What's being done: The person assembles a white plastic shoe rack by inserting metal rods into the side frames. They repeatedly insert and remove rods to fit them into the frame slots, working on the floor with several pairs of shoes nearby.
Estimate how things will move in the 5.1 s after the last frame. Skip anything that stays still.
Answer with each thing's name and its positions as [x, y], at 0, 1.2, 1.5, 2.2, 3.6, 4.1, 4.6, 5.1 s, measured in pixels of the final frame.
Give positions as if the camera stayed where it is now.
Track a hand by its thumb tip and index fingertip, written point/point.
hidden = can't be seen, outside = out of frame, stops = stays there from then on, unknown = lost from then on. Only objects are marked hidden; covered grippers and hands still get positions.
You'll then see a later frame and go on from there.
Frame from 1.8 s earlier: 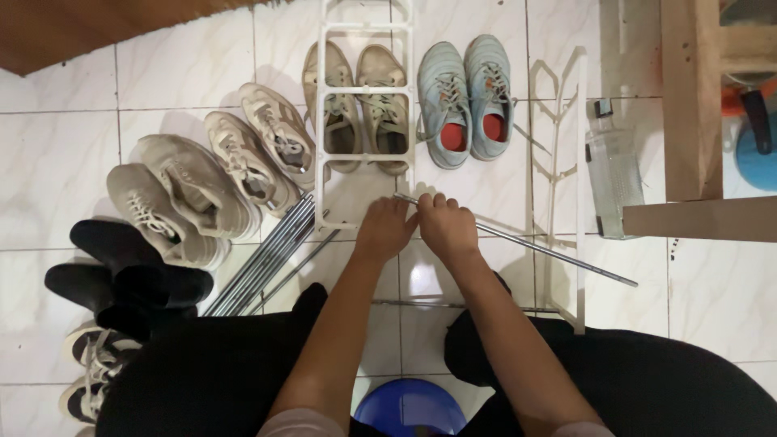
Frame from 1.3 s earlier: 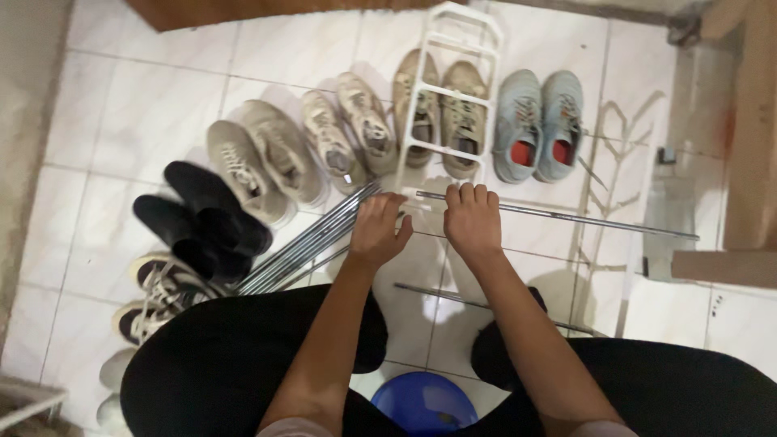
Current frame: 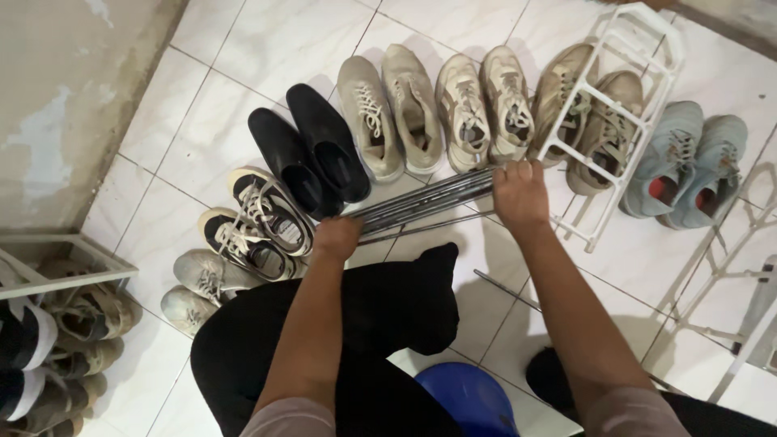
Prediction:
white plastic rack side frame: [734, 297] [734, 297] [734, 297] [734, 297] outside [767, 168] outside [698, 150]
metal rod: [571, 325] [571, 325] [571, 325] [571, 325] [553, 228] [470, 242] [459, 196] [458, 192]
left hand: [351, 232]/[357, 229] [401, 216]/[399, 209] [425, 208]/[424, 207] [565, 258]/[552, 248] [683, 296]/[680, 285] [616, 260]/[558, 261] [600, 260]/[590, 247] [574, 264]/[568, 265]
right hand: [502, 185]/[503, 176] [458, 207]/[454, 195] [469, 244]/[473, 237] [669, 302]/[688, 293] outside [723, 295]/[681, 289] [713, 282]/[718, 270] [602, 275]/[605, 278]

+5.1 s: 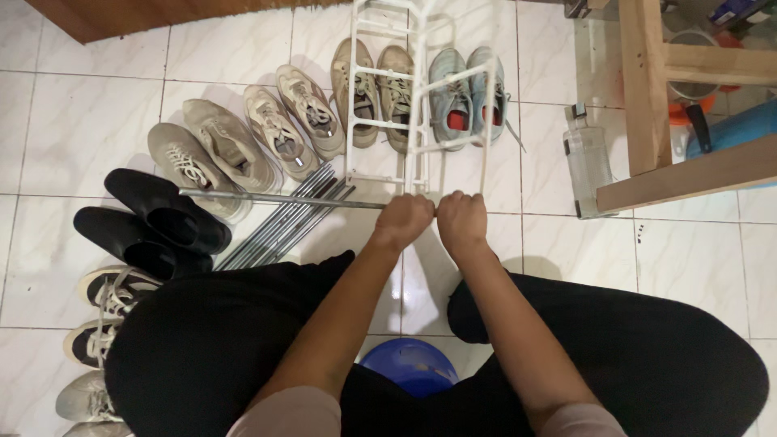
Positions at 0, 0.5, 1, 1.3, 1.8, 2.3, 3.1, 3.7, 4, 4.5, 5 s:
white plastic rack side frame: [454, 85] [536, 141] [591, 127] [596, 197] [594, 232] [601, 217] [592, 221] [508, 151] [494, 121] [461, 112] [470, 122]
metal rod: [310, 200] [316, 224] [334, 242] [354, 245] [360, 229] [358, 215] [363, 216] [436, 220] [449, 210] [515, 215] [518, 226]
left hand: [422, 212]/[420, 215] [432, 221]/[425, 224] [435, 210]/[430, 211] [445, 207]/[435, 211] [441, 203]/[433, 205] [430, 194]/[428, 194] [453, 147]/[442, 153] [443, 134]/[442, 135] [402, 133]/[388, 117] [398, 118]/[392, 128] [409, 137]/[404, 142]
right hand: [443, 209]/[448, 211] [444, 223]/[451, 228] [453, 213]/[455, 210] [456, 201]/[461, 203] [456, 198]/[461, 200] [449, 188]/[446, 187] [462, 120]/[456, 139] [443, 167]/[436, 158] [432, 168]/[428, 169] [427, 171]/[425, 148] [424, 162]/[437, 180]

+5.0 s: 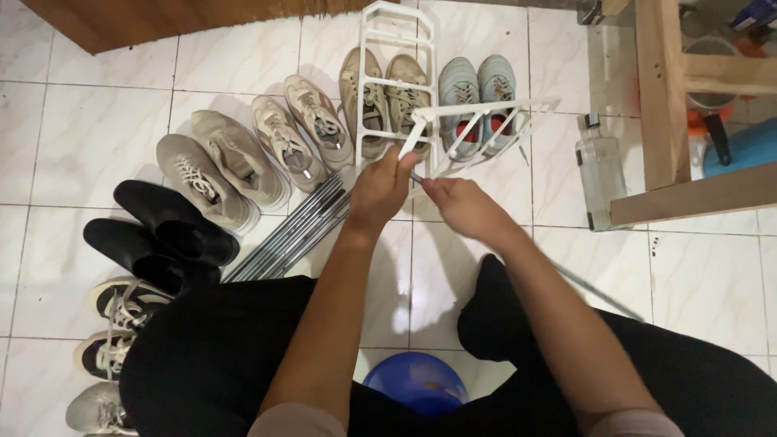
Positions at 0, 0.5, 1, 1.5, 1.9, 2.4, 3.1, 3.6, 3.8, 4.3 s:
white plastic rack side frame: [474, 134] [464, 138] [442, 140] [456, 176] [484, 168] stops
metal rod: [524, 245] [559, 260] [542, 269] [519, 250] [478, 213] [250, 193] [257, 246] hidden hidden hidden
left hand: [412, 156]/[407, 159] [412, 160]/[410, 167] [370, 145]/[377, 167] [372, 193]/[367, 185] [370, 217]/[367, 194] [166, 229]/[152, 228] [209, 301]/[210, 287] [229, 309]/[224, 297] [226, 304]/[222, 294] [225, 290]/[221, 285]
right hand: [427, 180]/[441, 197] [434, 202]/[457, 205] [445, 206]/[453, 228] [436, 201]/[441, 200] [387, 219]/[375, 208] [328, 176]/[331, 163] [296, 214]/[298, 206] [303, 225]/[298, 220] [302, 221]/[290, 214] [293, 227]/[281, 218]

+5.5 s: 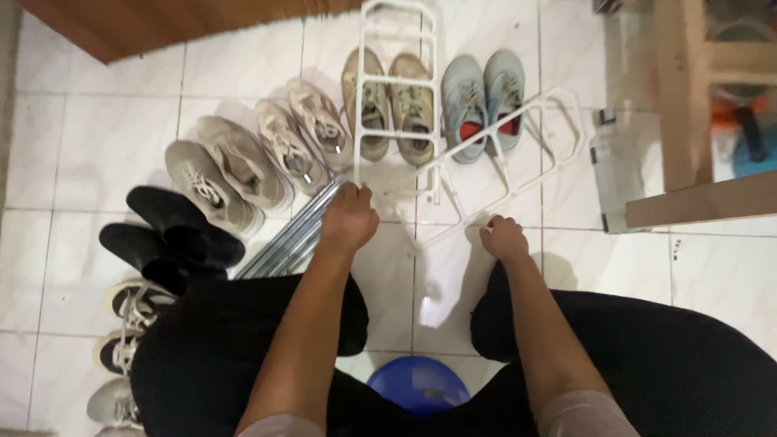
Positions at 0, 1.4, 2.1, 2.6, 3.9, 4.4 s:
white plastic rack side frame: [398, 103] [438, 104] [500, 108] [487, 126] [484, 126] [483, 136]
white plastic rack side frame: [492, 168] [488, 127] [514, 105] [497, 120] [490, 118] [488, 130]
left hand: [371, 209]/[365, 194] [375, 164]/[384, 173] [430, 199]/[434, 199] [438, 191]/[424, 159] [433, 184]/[424, 173] [434, 189]/[428, 194]
right hand: [482, 230]/[494, 224] [527, 169]/[512, 179] [553, 156]/[534, 163] [539, 171]/[533, 165] [538, 170]/[527, 166] [539, 180]/[531, 172]

